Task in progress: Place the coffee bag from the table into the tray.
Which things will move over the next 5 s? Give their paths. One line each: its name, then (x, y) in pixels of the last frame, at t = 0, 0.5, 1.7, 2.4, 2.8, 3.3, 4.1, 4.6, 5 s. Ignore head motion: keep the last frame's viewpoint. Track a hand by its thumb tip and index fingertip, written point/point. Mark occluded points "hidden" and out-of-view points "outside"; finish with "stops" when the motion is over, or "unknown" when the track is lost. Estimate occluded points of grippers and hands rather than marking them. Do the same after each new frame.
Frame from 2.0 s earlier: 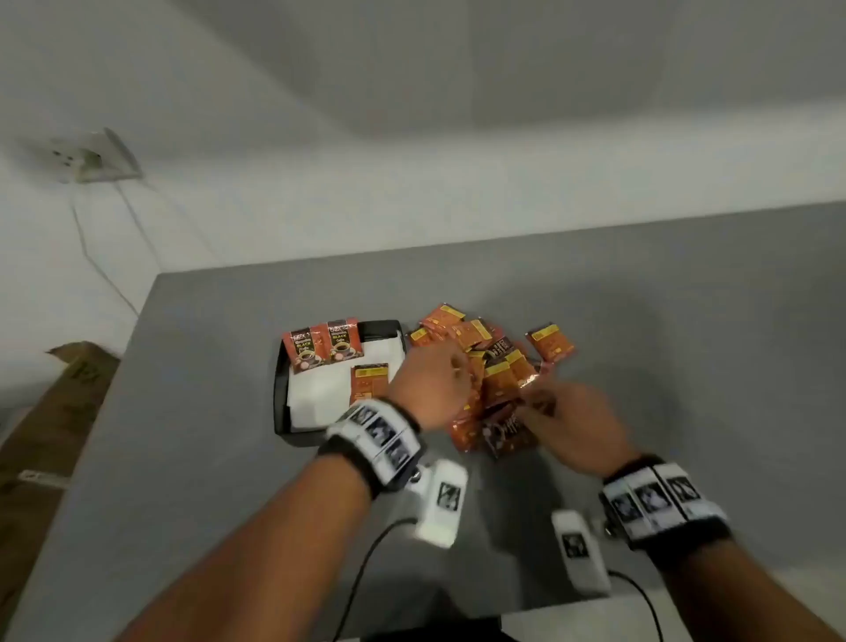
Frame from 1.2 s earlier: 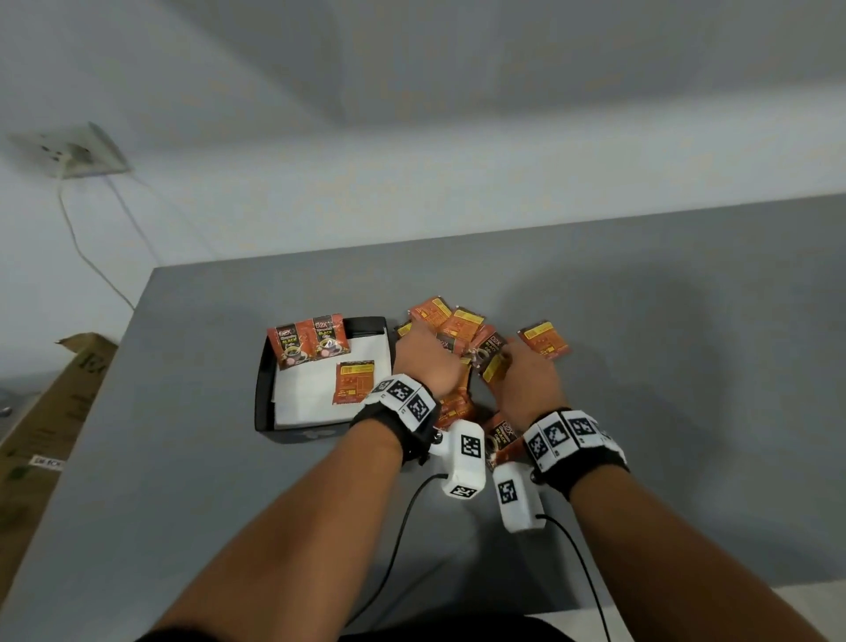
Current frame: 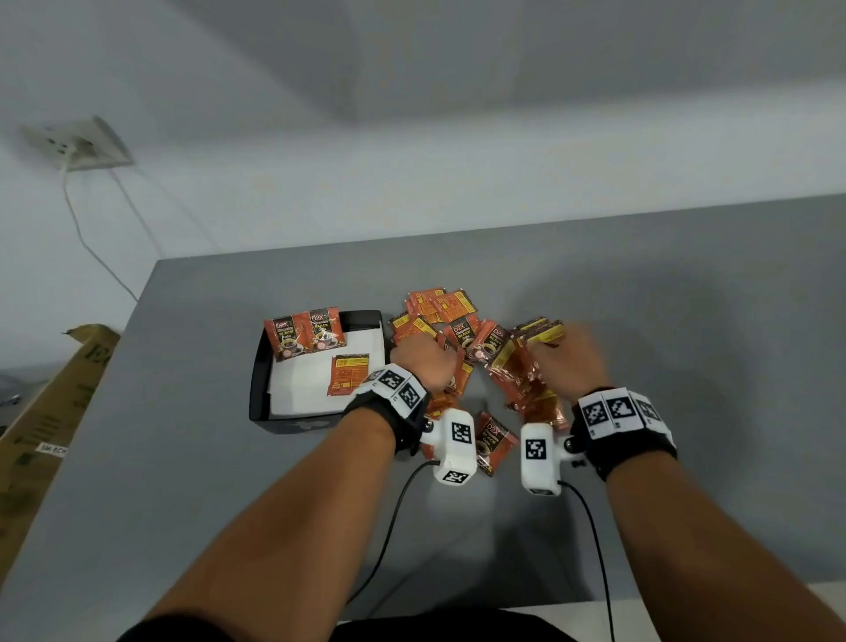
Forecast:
small bunch of brown and yellow coffee bags: (539, 334) (512, 359) (535, 356) (345, 375) (332, 402) (343, 390) stops
small bunch of red coffee bags: hidden hidden (460, 372) (294, 381) (303, 405) (294, 409) (278, 414) stops
small bunch of orange coffee bags: hidden hidden hidden hidden (415, 403) (430, 411) (451, 421) (453, 429) (458, 423)
left hand: (447, 348)/(441, 369) (451, 344)/(446, 332) (463, 377)/(455, 372) (300, 386)/(297, 372) (313, 433)/(307, 399) (315, 418)/(316, 384) (434, 424)/(436, 367) (454, 399)/(445, 392) (458, 428)/(435, 365)
right hand: (536, 347)/(533, 360) (510, 381)/(534, 355) (525, 370)/(527, 378) (348, 383)/(340, 376) (314, 433)/(326, 398) (333, 406)/(341, 368) (481, 384)/(501, 348) (511, 343)/(507, 317) (485, 356)/(500, 330)

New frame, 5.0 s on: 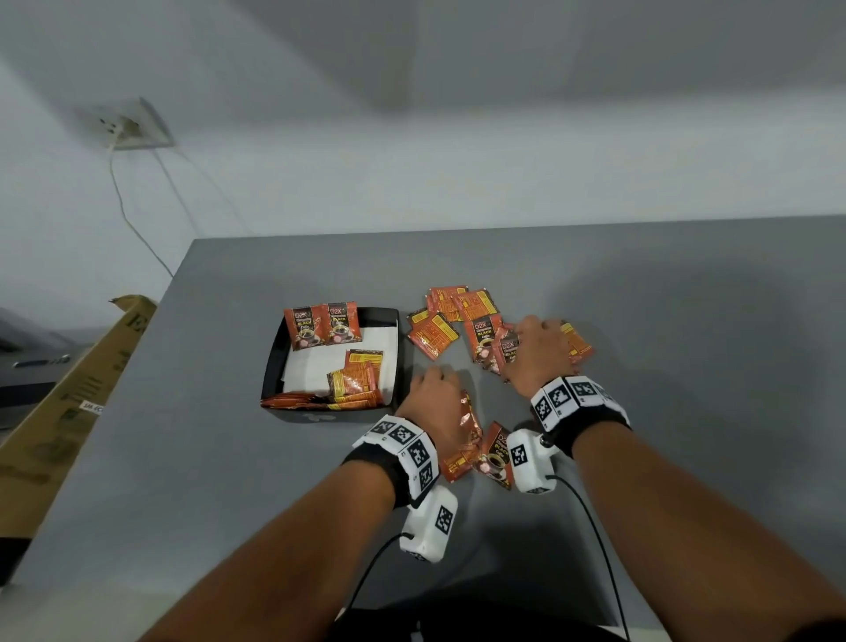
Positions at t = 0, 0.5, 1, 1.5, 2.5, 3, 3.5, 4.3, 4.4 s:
red and black coffee bag: (496, 455) (496, 455) (496, 453) (501, 404) (342, 387) (333, 383) hidden hidden hidden
small bunch of orange coffee bags: (467, 426) (461, 423) (468, 437) (468, 416) (315, 385) (312, 385) hidden hidden hidden
single orange coffee bag: hidden hidden hidden (474, 452) hidden hidden (458, 444) stops
left hand: (466, 431)/(449, 365) (460, 401)/(470, 378) (463, 454)/(461, 396) (470, 422)/(475, 394) (315, 405)/(321, 375) (333, 420)/(333, 367) (336, 408)/(338, 383) (329, 430)/(330, 379) (318, 415)/(331, 382)
right hand: (502, 360)/(520, 334) (519, 378)/(523, 352) (497, 483)/(511, 429) (502, 404)/(509, 372) (349, 386)/(346, 370) (319, 394)/(321, 393) (354, 349)/(365, 347) (333, 437)/(344, 390) (329, 416)/(341, 387)

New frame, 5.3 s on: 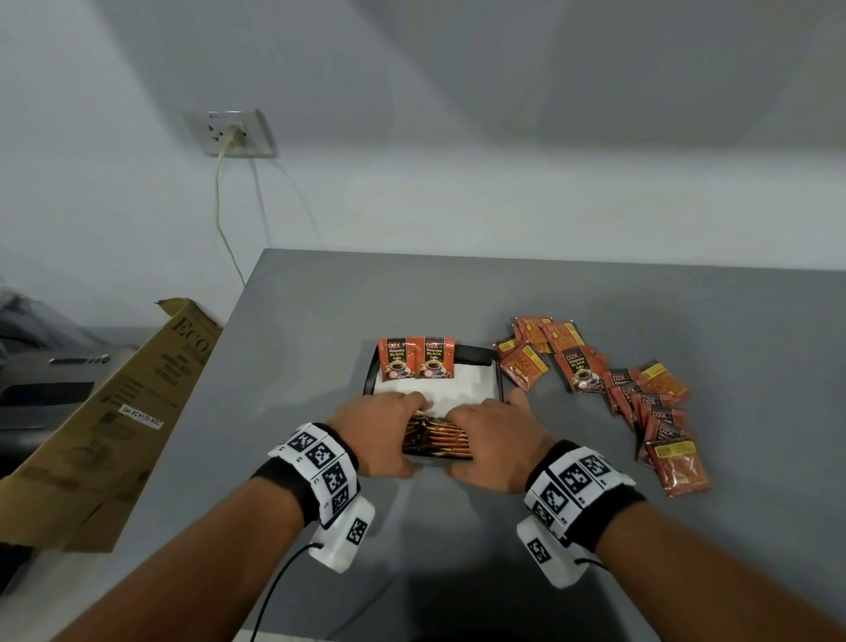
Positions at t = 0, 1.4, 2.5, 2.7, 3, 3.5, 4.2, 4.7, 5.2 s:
single orange coffee bag: (559, 482) (559, 482) (559, 482) (559, 482) (581, 485) hidden hidden hidden hidden
bunch of red and orange coffee bags: (658, 420) (658, 420) (626, 380) (662, 408) (678, 417) (680, 412) (677, 407) (672, 399) (689, 392)
bunch of red and black coffee bags: (579, 368) (579, 368) (579, 368) (579, 368) (579, 368) (591, 365) (584, 363) (591, 364) (628, 375)
left hand: (418, 467)/(426, 404) (422, 441)/(426, 420) (513, 388)/(509, 367) (581, 408)/(572, 387) (587, 475)/(590, 442) (593, 362)/(569, 357) (591, 355)/(554, 356) (593, 364)/(573, 348) (635, 372)/(628, 394)
right hand: (440, 465)/(454, 435) (452, 439)/(462, 428) (609, 389)/(619, 379) (640, 453)/(676, 417) (676, 457)/(684, 436) (659, 442)/(692, 430) (652, 422)/(665, 418) (660, 427)/(685, 413) (647, 410)/(650, 401)

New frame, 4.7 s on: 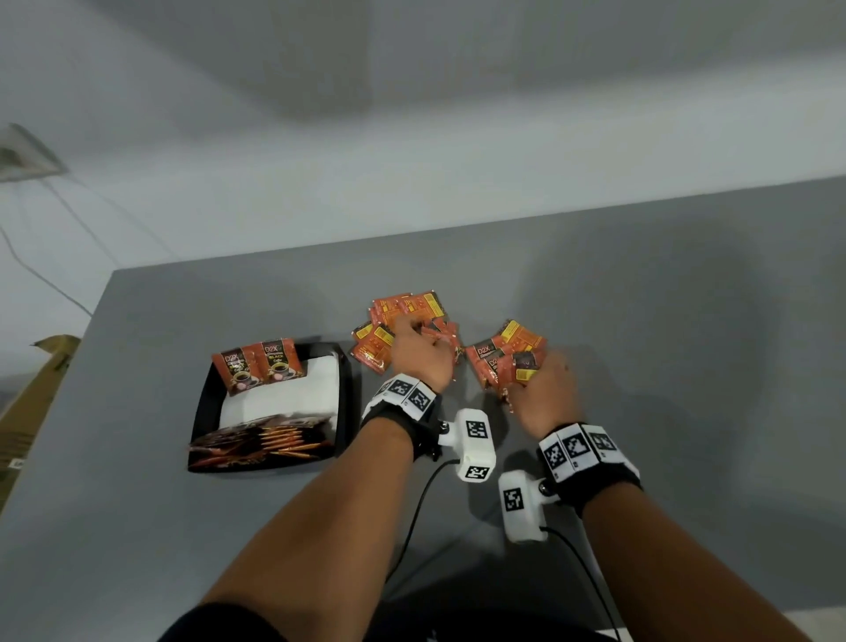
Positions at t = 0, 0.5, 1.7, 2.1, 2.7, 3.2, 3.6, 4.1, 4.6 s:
bunch of red and orange coffee bags: (510, 360) (513, 353) (522, 346) (355, 331) (273, 417) (276, 407) (275, 412) (283, 397) hidden
bunch of red and black coffee bags: (443, 336) (474, 342) (422, 336) (280, 342) (242, 423) (239, 413) (245, 420) (229, 411) hidden
left hand: (439, 337)/(422, 323) (475, 339)/(473, 361) (410, 339)/(404, 329) (263, 346)/(270, 332) (246, 467)/(252, 404) (248, 468)/(252, 362) (261, 470)/(258, 394) (241, 439)/(244, 373) (316, 346)/(325, 337)
right hand: (515, 386)/(539, 367) (496, 374)/(497, 364) (501, 367)/(521, 351) (355, 346)/(352, 320) (254, 441)/(268, 392) (238, 445)/(256, 380) (237, 447)/(259, 393) (239, 426)/(266, 368) (389, 381)/(391, 364)

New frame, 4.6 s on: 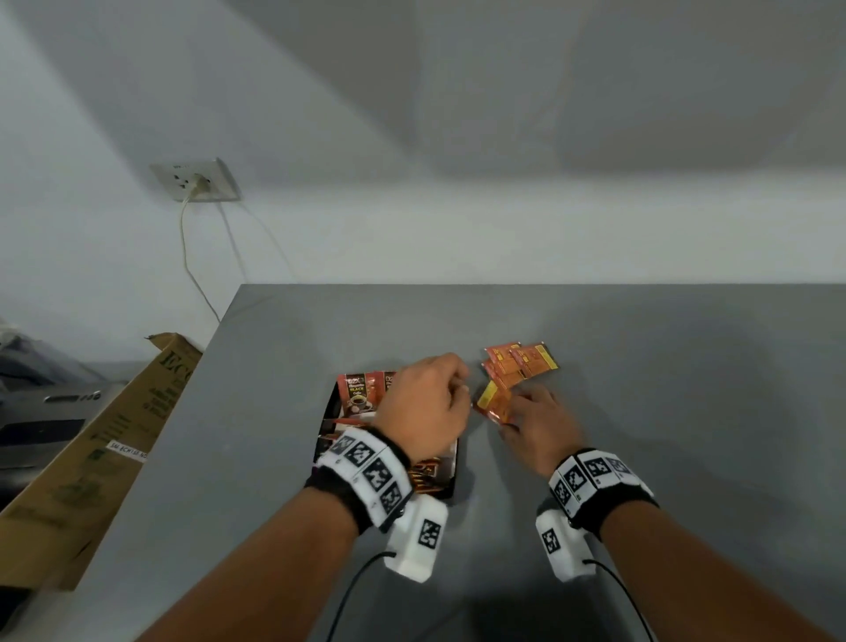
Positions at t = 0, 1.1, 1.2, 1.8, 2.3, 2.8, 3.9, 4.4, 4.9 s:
bunch of orange yellow-striped coffee bags: (520, 361) (542, 374) (547, 378) (591, 379) (426, 392) (398, 409) hidden hidden hidden
orange yellow-striped coffee bag: (494, 400) (530, 400) (525, 399) (551, 386) (378, 390) hidden hidden hidden hidden
left hand: (462, 386)/(468, 379) (519, 410)/(512, 387) (516, 418)/(500, 385) (544, 387)/(552, 384) (368, 390)/(375, 383) (380, 459)/(376, 410) (360, 501)/(380, 413) (375, 462)/(379, 428) (376, 461)/(376, 416)
right hand: (502, 429)/(500, 411) (540, 391)/(552, 362) (548, 398)/(562, 368) (594, 380)/(594, 363) (435, 397)/(426, 385) (373, 421)/(404, 397) (373, 476)/(383, 408) (373, 443)/(385, 413) (361, 461)/(381, 430)

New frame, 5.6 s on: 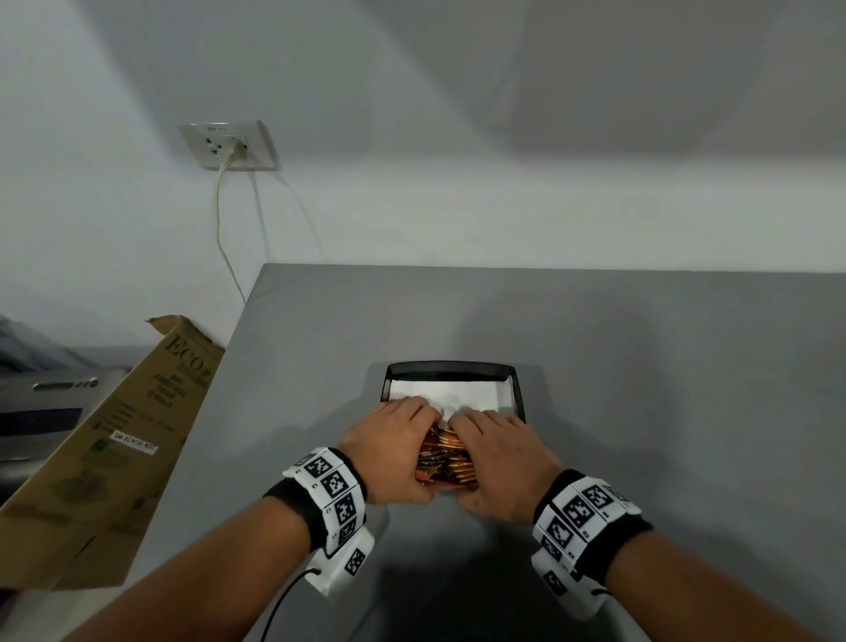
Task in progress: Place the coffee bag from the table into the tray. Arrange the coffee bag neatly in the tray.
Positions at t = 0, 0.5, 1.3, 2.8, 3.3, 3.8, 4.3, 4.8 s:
stack of orange coffee bags: hidden hidden hidden (464, 411) (490, 378) (482, 376) (447, 393) (449, 395)
left hand: (442, 491)/(443, 420) (436, 494)/(440, 421) (430, 489)/(442, 417) (427, 415)/(425, 411) (438, 423)/(426, 397) (457, 396)/(433, 359) (470, 396)/(475, 374) (465, 393)/(461, 358)
right hand: (443, 492)/(446, 427) (454, 494)/(451, 427) (446, 492)/(448, 416) (474, 422)/(455, 398) (500, 384)/(496, 365) (491, 392)/(492, 373) (440, 465)/(439, 329) (453, 403)/(455, 348)

